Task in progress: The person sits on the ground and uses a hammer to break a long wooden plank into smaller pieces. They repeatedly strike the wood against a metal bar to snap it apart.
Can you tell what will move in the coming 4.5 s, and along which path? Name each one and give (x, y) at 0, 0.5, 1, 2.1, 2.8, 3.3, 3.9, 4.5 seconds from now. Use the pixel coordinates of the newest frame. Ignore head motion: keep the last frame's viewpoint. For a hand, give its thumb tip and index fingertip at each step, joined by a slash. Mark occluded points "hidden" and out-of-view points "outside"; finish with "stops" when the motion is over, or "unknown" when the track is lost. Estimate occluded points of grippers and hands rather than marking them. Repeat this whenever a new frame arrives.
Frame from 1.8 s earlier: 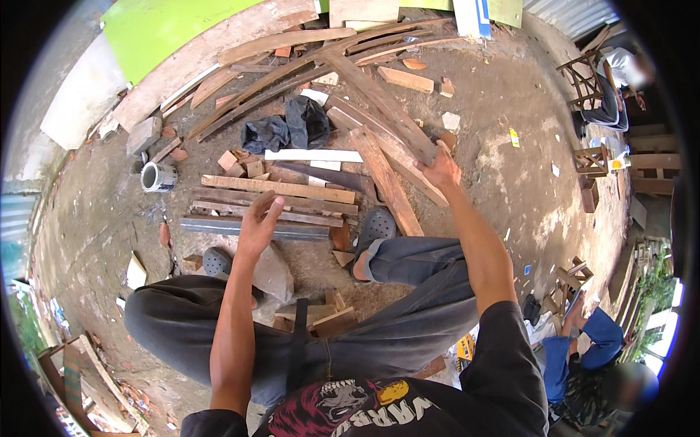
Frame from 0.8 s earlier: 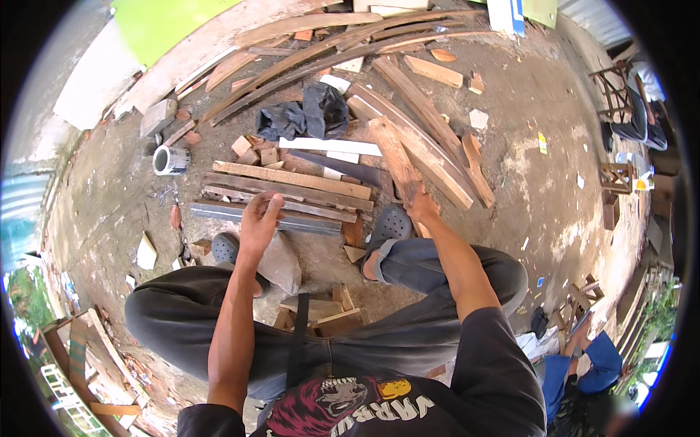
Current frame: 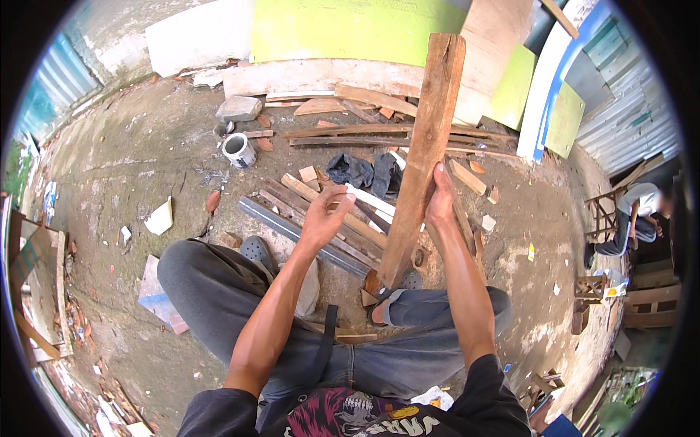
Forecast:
orange-brown wooden plank: (423, 158) (414, 152) (379, 209) (303, 226) (383, 199) (349, 206) (343, 203) (225, 221)
hammer with wooden handle: (491, 243) (491, 243) (491, 243) (491, 243) (491, 243) (477, 243) (494, 227) (443, 187)
left hand: (353, 198)/(347, 191) (367, 231)/(372, 231) (349, 218)/(342, 233) (250, 230)/(235, 166) (395, 193)/(388, 185) (352, 187)/(346, 181) (348, 181)/(335, 181) (217, 198)/(213, 200)
right hand: (441, 164)/(423, 156) (444, 157)/(399, 142) (416, 159)/(401, 165) (345, 219)/(325, 236) (443, 223)/(431, 235) (472, 253)/(473, 256) (485, 232)/(494, 239) (441, 197)/(445, 203)

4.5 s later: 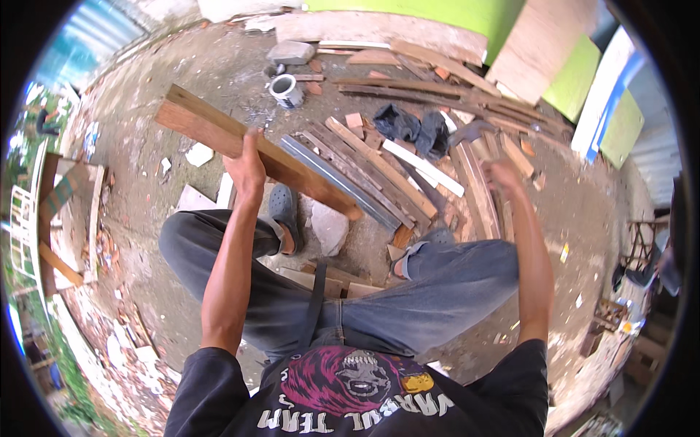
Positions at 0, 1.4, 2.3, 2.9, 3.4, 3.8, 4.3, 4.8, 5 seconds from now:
orange-brown wooden plank: (257, 153) (240, 157) (231, 184) (236, 223) (237, 224) (234, 216) (232, 210) (232, 202) (234, 202)
hammer with wooden handle: (481, 150) (337, 200) (338, 176) (330, 205) (335, 200) (330, 207) (328, 212) (340, 183) (338, 199)
left hand: (249, 128)/(246, 131) (242, 131)/(223, 138) (269, 187)/(255, 165) (272, 226)/(245, 198) (272, 224)/(246, 195) (267, 215)/(241, 188) (263, 206)/(243, 184) (264, 200)/(244, 181) (264, 199)/(242, 183)
right hand: (481, 163)/(485, 171) (341, 211)/(349, 208) (339, 194)/(347, 196) (338, 221)/(346, 219) (338, 214)/(346, 211) (336, 219)/(342, 217) (336, 224)/(342, 222) (342, 198)/(351, 199) (340, 216)/(348, 216)

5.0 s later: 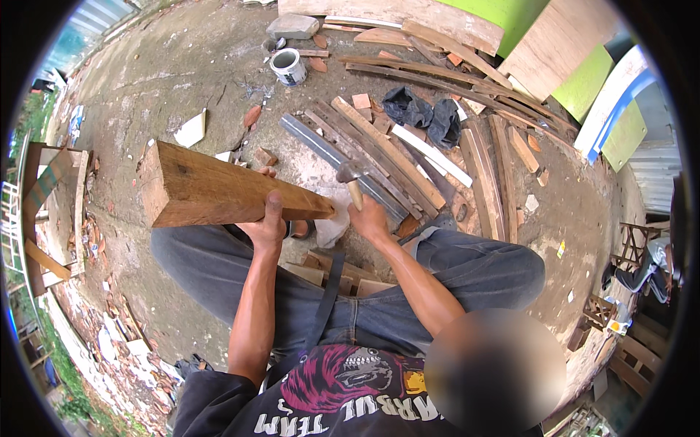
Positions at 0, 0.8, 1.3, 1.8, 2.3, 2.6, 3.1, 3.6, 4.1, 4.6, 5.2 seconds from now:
orange-brown wooden plank: (238, 194) (244, 200) (241, 173) (247, 144) (249, 141) (251, 141) (252, 130) (252, 120) (252, 120) (242, 125) (242, 132)
hammer with wooden handle: (353, 189) (361, 222) (368, 219) (358, 210) (355, 197) (356, 210) (360, 213) (350, 208) (347, 208) (344, 196) (344, 202)
left hand: (276, 192)/(246, 171) (285, 193)/(260, 178) (282, 162)/(262, 159) (286, 135)/(246, 131) (287, 135)/(249, 126) (288, 134)/(246, 125) (279, 110)/(242, 118) (267, 104)/(229, 109) (263, 102)/(232, 110) (259, 108)/(230, 114) (257, 118)/(237, 116)
right hand: (350, 206)/(357, 206) (359, 235)/(368, 234) (363, 227)/(369, 224) (356, 224)/(364, 221) (355, 213)/(360, 210) (354, 222)/(361, 221) (361, 227)/(367, 224) (347, 214)/(354, 214) (351, 222)/(358, 219) (342, 209)/(349, 206) (350, 217)/(356, 217)

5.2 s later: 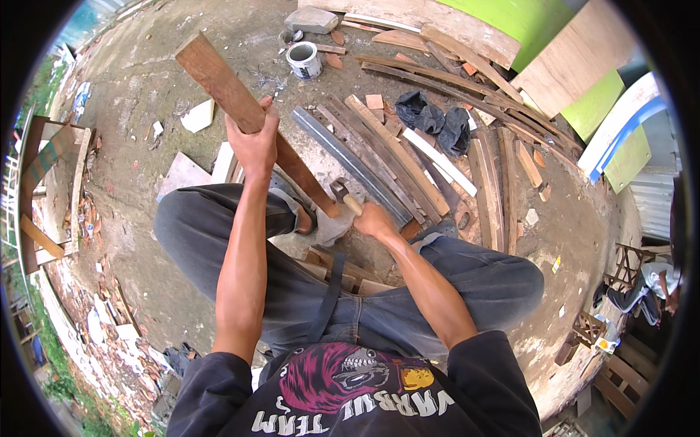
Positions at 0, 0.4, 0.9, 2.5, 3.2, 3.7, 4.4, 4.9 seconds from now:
orange-brown wooden plank: (257, 122) (239, 158) (237, 196) (266, 166) (256, 146) (255, 141) (251, 142) (239, 148)
hammer with wooden handle: (350, 201) (352, 210) (350, 218) (358, 213) (355, 216) (351, 215) (362, 207) (352, 196)
left hand: (274, 110)/(252, 105) (277, 163)/(257, 145) (286, 195)/(264, 177) (311, 163)/(265, 157) (296, 145)/(252, 144) (291, 142)/(250, 140) (277, 133)/(242, 129) (254, 130)/(218, 138)
right hand: (355, 216)/(360, 217) (350, 226)/(356, 225) (356, 235)/(360, 235) (355, 223)/(362, 220) (358, 229)/(364, 225) (355, 230)/(360, 224) (364, 221)/(367, 217) (351, 209)/(358, 209)

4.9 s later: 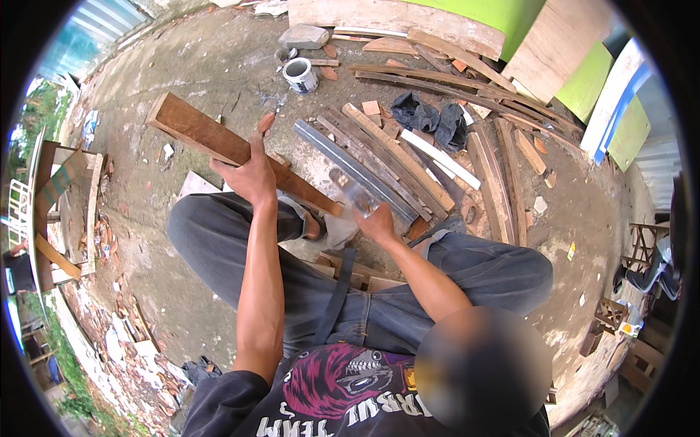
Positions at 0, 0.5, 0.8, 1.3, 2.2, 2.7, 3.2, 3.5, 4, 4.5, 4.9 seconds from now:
orange-brown wooden plank: (243, 155) (235, 163) (233, 178) (238, 171) (318, 179) (321, 192) (325, 188) stops
hammer with wooden handle: (357, 197) (364, 211) (391, 209) (405, 198) (426, 213) (435, 186) (432, 196) (424, 187) (420, 202) (427, 202) (421, 192)
left hand: (255, 137)/(224, 148) (241, 140)/(212, 157) (223, 152)/(195, 172) (222, 136)/(196, 165) (265, 168)/(275, 177) (281, 183)/(280, 198) (350, 203)/(347, 176) (343, 201)/(338, 175) (351, 204)/(342, 181) (360, 200)/(350, 172) (358, 194)/(354, 176)
right hand: (356, 210)/(364, 210) (372, 228)/(374, 223) (393, 224)/(395, 225) (394, 199)/(391, 208) (414, 210)/(420, 217) (426, 189)/(434, 194) (423, 199)/(431, 206) (413, 191)/(416, 198) (409, 204)/(412, 212) (417, 206)/(424, 215) (409, 198)/(416, 207)

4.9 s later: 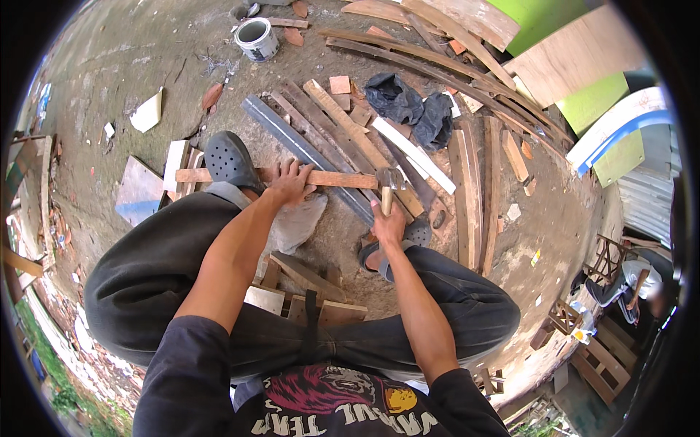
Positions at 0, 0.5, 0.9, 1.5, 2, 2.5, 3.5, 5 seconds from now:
hammer with wooden handle: (387, 196) (379, 182) (395, 196) (390, 188) (384, 150) (375, 165) (427, 216) (377, 185)
left hand: (314, 188)/(311, 165) (314, 162)/(310, 140) (318, 174)/(310, 150) (317, 175)/(309, 152) (317, 184)/(309, 157) (316, 186)/(310, 158) (322, 182)/(310, 162) (328, 189)/(317, 173)
right hand: (373, 203)/(380, 211) (368, 198)/(376, 203) (382, 201)/(387, 210) (378, 196)/(388, 205) (371, 153)/(378, 153) (366, 176)/(372, 180) (415, 229)/(420, 232) (377, 202)/(383, 199)

